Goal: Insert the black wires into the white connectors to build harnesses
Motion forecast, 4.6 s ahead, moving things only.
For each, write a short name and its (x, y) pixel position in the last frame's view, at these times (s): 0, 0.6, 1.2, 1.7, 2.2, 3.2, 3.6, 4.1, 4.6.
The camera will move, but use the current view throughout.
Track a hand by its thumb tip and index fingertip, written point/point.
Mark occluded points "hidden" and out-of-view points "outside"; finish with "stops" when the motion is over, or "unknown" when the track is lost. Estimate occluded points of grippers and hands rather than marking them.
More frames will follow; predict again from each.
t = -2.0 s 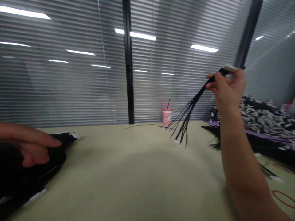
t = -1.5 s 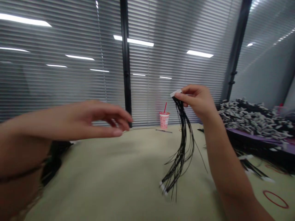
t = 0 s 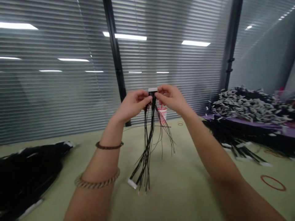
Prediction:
black wire harness with white connectors: (151, 132) (142, 114) (117, 89) (114, 96) (123, 99) (127, 109) (132, 111) (139, 115) (139, 116)
left hand: (153, 98)/(153, 99) (124, 81)/(126, 84) (72, 63)/(82, 73) (76, 68)/(84, 75) (93, 75)/(97, 79) (118, 88)/(115, 78) (129, 95)/(121, 79) (135, 97)/(128, 77) (136, 104)/(132, 82)
right hand: (155, 95)/(156, 95) (151, 140)/(152, 135) (144, 149)/(141, 147) (144, 128)/(148, 131) (145, 122)/(147, 125) (146, 115)/(147, 116) (143, 112)/(145, 115) (143, 107)/(141, 110) (143, 113)/(141, 115)

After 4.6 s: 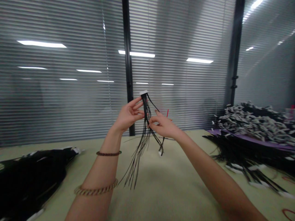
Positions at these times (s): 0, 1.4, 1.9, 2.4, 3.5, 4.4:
black wire harness with white connectors: (147, 128) (154, 117) (148, 126) (148, 130) (154, 126) (160, 134)
left hand: (146, 116)/(143, 96) (151, 111)/(144, 92) (149, 118)/(147, 109) unknown
right hand: (151, 125)/(149, 127) (153, 119)/(154, 118) (136, 131)/(138, 136) (163, 104)/(168, 113) (169, 108)/(167, 107) (160, 112)/(162, 118)

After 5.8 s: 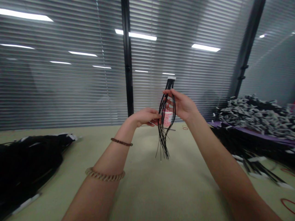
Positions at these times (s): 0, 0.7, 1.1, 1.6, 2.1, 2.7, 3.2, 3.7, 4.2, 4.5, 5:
black wire harness with white connectors: (163, 115) (166, 121) (163, 116) (162, 119) (156, 130) (146, 125) (141, 139) (140, 143) (139, 143) (141, 143) (138, 147)
left hand: (164, 117)/(162, 120) (158, 106)/(155, 109) (148, 95)/(152, 99) (156, 99)/(159, 102) (155, 96)/(157, 99) (141, 94)/(141, 96) (142, 99)/(139, 106) (141, 99)/(141, 106) (142, 104)/(143, 106) (143, 107)/(142, 108) unknown
right hand: (172, 91)/(168, 92) (166, 97)/(164, 101) (164, 100)/(170, 109) (163, 100)/(164, 107) (153, 116)/(156, 120) (153, 120)/(152, 120) (148, 156)/(149, 135) (147, 177)/(144, 173) (142, 191)/(137, 184) (143, 193)/(141, 189) (150, 180)/(145, 183)

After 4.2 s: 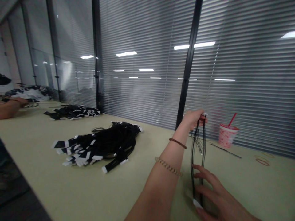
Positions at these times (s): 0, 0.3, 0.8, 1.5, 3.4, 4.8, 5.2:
black wire harness with white connectors: (198, 152) (199, 153) (196, 156) (202, 161) (205, 163) (231, 155) (225, 166)
right hand: (201, 205)/(194, 194) (201, 209)/(198, 201) (210, 199)/(204, 199) (204, 187)/(198, 187) (201, 196)/(197, 189) (242, 140)/(234, 135) (224, 149)/(223, 154)

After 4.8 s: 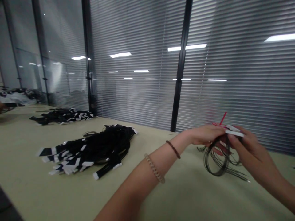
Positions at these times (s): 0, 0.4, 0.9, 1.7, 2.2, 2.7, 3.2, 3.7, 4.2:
black wire harness with white connectors: (221, 153) (216, 165) (215, 157) (217, 160) (215, 161) (206, 160) (208, 161) (208, 161) (204, 160)
left hand: (229, 134)/(241, 139) (214, 152)/(210, 149) (228, 197)/(221, 164) (220, 159)/(223, 159) (211, 148)/(210, 154) (206, 162)/(209, 162) (207, 164)/(209, 166) (206, 160)/(211, 163) (199, 150)/(199, 166)
right hand: (230, 138)/(224, 134) (215, 148)/(215, 153) (218, 145)/(216, 148) (219, 142)/(222, 155) (215, 149)/(212, 158) (205, 159)/(205, 168) (206, 160)/(204, 168) (210, 162)/(207, 169) (206, 162)/(204, 171)

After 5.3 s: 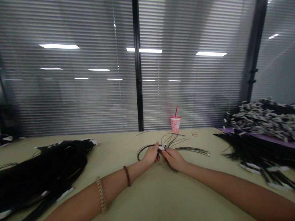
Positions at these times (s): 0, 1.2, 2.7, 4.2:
left hand: (159, 141)/(162, 154) (164, 147)/(166, 155) (161, 150)/(162, 152) (162, 153)/(161, 153)
right hand: (163, 150)/(164, 160) (165, 150)/(164, 158) (163, 155)/(163, 159) (164, 158)/(167, 161)

